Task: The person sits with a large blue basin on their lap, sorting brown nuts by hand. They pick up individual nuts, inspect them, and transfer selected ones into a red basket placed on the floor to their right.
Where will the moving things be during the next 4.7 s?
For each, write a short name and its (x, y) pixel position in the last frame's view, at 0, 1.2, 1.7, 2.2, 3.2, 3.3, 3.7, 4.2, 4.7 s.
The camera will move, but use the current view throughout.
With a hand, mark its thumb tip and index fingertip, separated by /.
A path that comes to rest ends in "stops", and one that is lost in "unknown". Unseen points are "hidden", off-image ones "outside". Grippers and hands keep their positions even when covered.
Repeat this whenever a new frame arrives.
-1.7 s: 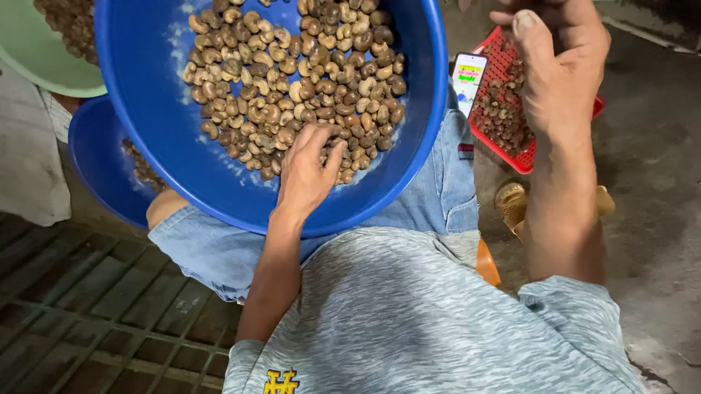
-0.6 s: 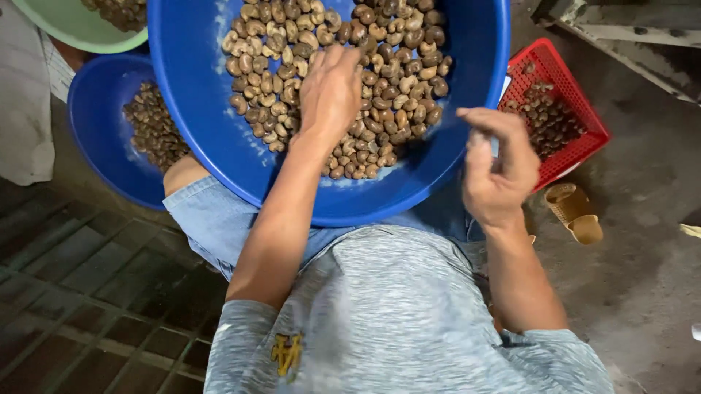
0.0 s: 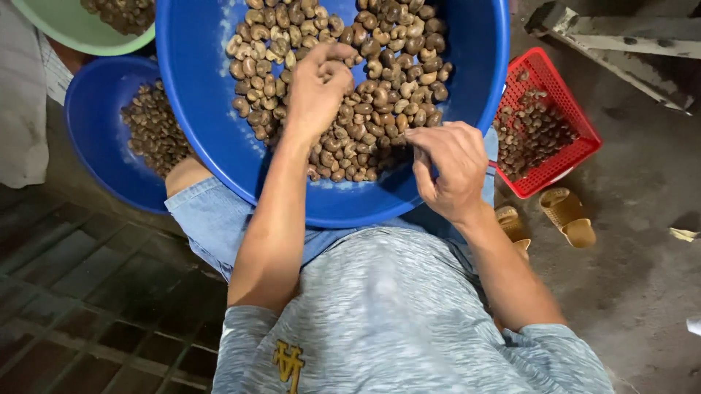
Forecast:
handful of brown nuts: hidden hidden (348, 68) (340, 70) (332, 74) (331, 75) (327, 77) (287, 108) (288, 113)
left hand: (344, 82)/(349, 51) (380, 46)/(380, 30) (335, 37)/(343, 30) (341, 49)/(344, 38) (373, 46)/(366, 37) (374, 47)/(365, 38) (332, 48)/(334, 43) (286, 87)/(293, 72) (287, 85)/(299, 77)
right hand: (419, 150)/(409, 135) (416, 154)/(413, 137) (414, 153)/(412, 138) (414, 155)/(410, 137) (413, 156)/(410, 138) (413, 157)/(410, 139) (405, 134)/(403, 118) (385, 54)/(382, 43) outside

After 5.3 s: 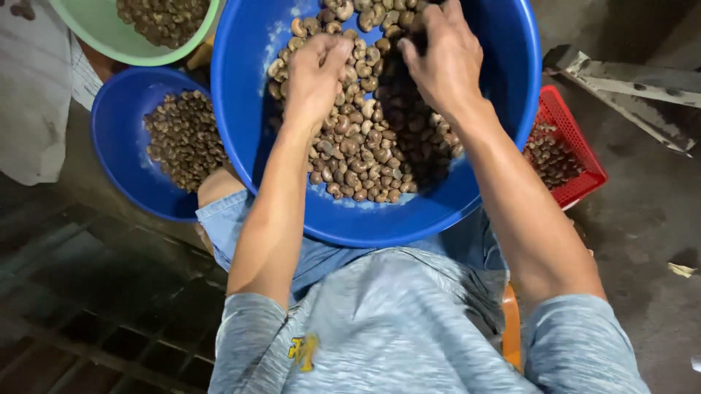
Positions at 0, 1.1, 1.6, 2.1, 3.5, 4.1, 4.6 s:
handful of brown nuts: hidden hidden (386, 158) (465, 197) (555, 194) hidden hidden
left hand: (345, 45)/(345, 44) (369, 19)/outside (401, 163)/(395, 147) (355, 174)/(359, 165) (381, 35)/(385, 14) (386, 39)/outside (390, 4)/(393, 26)
right hand: (406, 43)/(422, 30) (405, 120)/(392, 118) (397, 130)/(362, 135) (474, 171)/(445, 175) (575, 183)/(561, 186) (554, 174)/(553, 171) (496, 164)/(507, 143)

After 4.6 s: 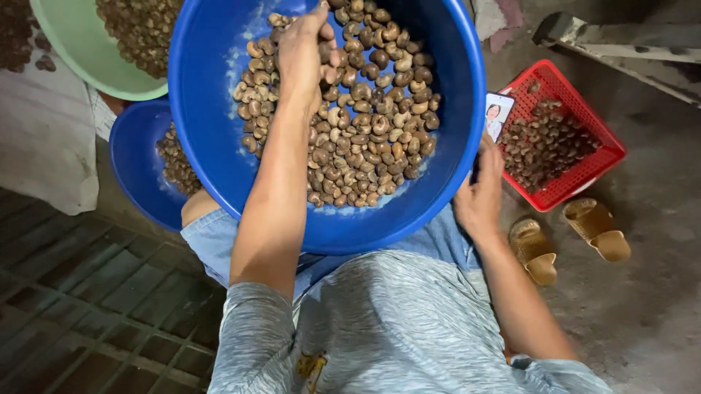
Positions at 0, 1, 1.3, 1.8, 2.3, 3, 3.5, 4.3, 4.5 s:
handful of brown nuts: (325, 53) (307, 56) (311, 56) (316, 57) (230, 150) hidden hidden hidden hidden
left hand: (321, 12)/(331, 32) (295, 20)/(322, 26) (339, 36)/(325, 3) (317, 28)/(331, 18) (225, 123)/(234, 113) (232, 128)/(239, 117) (246, 122)/(258, 115) (246, 126)/(258, 118) (244, 129)/(253, 121)
right hand: (455, 160)/(470, 134) (450, 157)/(473, 131) (450, 159)/(472, 131) (456, 155)/(476, 132) (358, 92)/(351, 73) (328, 51)/(325, 36) (372, 98)/(366, 85) (369, 80)/(368, 81) (351, 70)/(352, 54)

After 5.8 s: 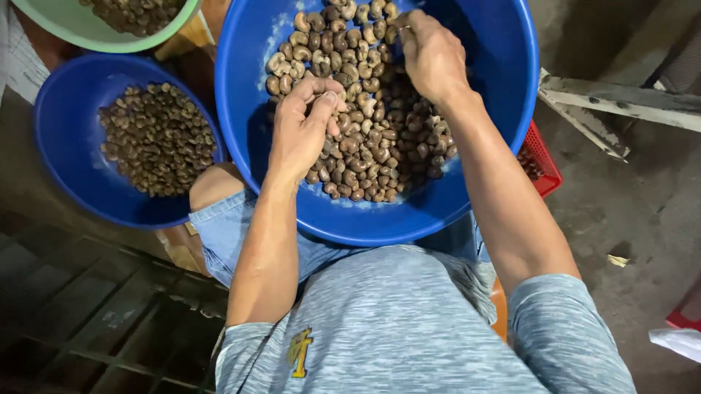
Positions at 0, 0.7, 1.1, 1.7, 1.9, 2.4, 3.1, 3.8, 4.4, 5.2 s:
handful of brown nuts: hidden hidden hidden hidden hidden hidden (447, 217) (521, 202) hidden hidden
left hand: (330, 100)/(340, 92) (331, 100)/(342, 92) (331, 99)/(341, 91) (332, 98)/(341, 90) (329, 97)/(340, 89) (327, 95)/(337, 89) (455, 224)/(459, 215) (387, 195)/(385, 184) (425, 129)/(421, 127) (392, 102)/(394, 89)
right hand: (408, 36)/(400, 22) (465, 11)/(435, 7) (384, 66)/(385, 52) (384, 18)/outside (383, 17)/outside (381, 74)/(365, 95) (433, 167)/(408, 183) (534, 194)/(525, 189) (507, 190)/(514, 180) (464, 188)/(493, 160)

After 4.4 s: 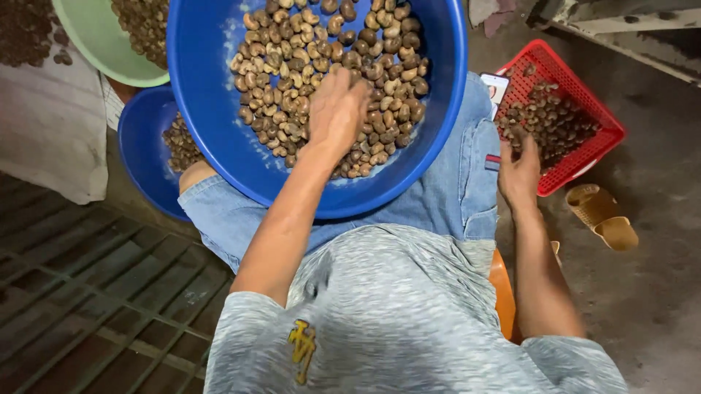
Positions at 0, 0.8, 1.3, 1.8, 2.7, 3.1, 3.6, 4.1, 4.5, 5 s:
left hand: (365, 95)/(361, 94) (324, 76)/(321, 63) (365, 82)/(365, 87) (365, 56)/(368, 53) (385, 24)/(391, 18) (393, 34)/(391, 14) (332, 5)/(347, 18) (367, 22)/(357, 23) (360, 13)/(360, 16) (389, 75)/(391, 67)
right hand: (500, 145)/(514, 132) (422, 150)/(442, 113) stops

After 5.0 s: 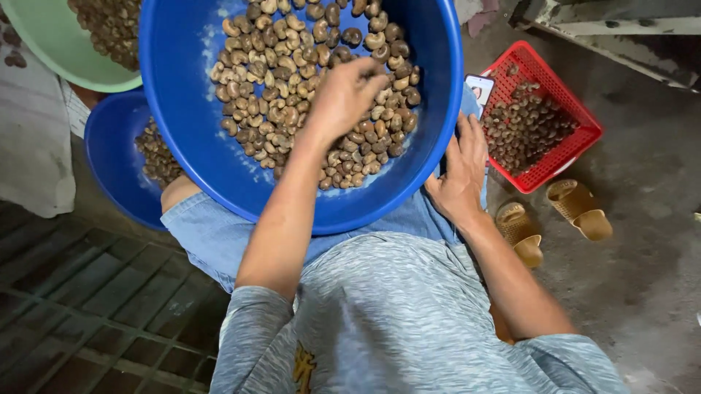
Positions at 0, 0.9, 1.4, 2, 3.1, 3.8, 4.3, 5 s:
handful of brown nuts: hidden hidden hidden (239, 180) (380, 162) (533, 143) hidden hidden
left hand: (385, 80)/(385, 71) (366, 79)/(370, 82) (360, 97)/(363, 81) (240, 155)/(242, 136) (252, 176)/(260, 164) (307, 122)/(316, 92) (279, 127)/(283, 118) (297, 151)/(301, 131)
right hand: (416, 157)/(442, 117) (470, 138)/(474, 114) (394, 98)/(385, 83) (375, 69)/(371, 52) (367, 131)/(374, 144) (542, 122)/(536, 117) (376, 118)/(370, 108) (340, 102)/(337, 86)

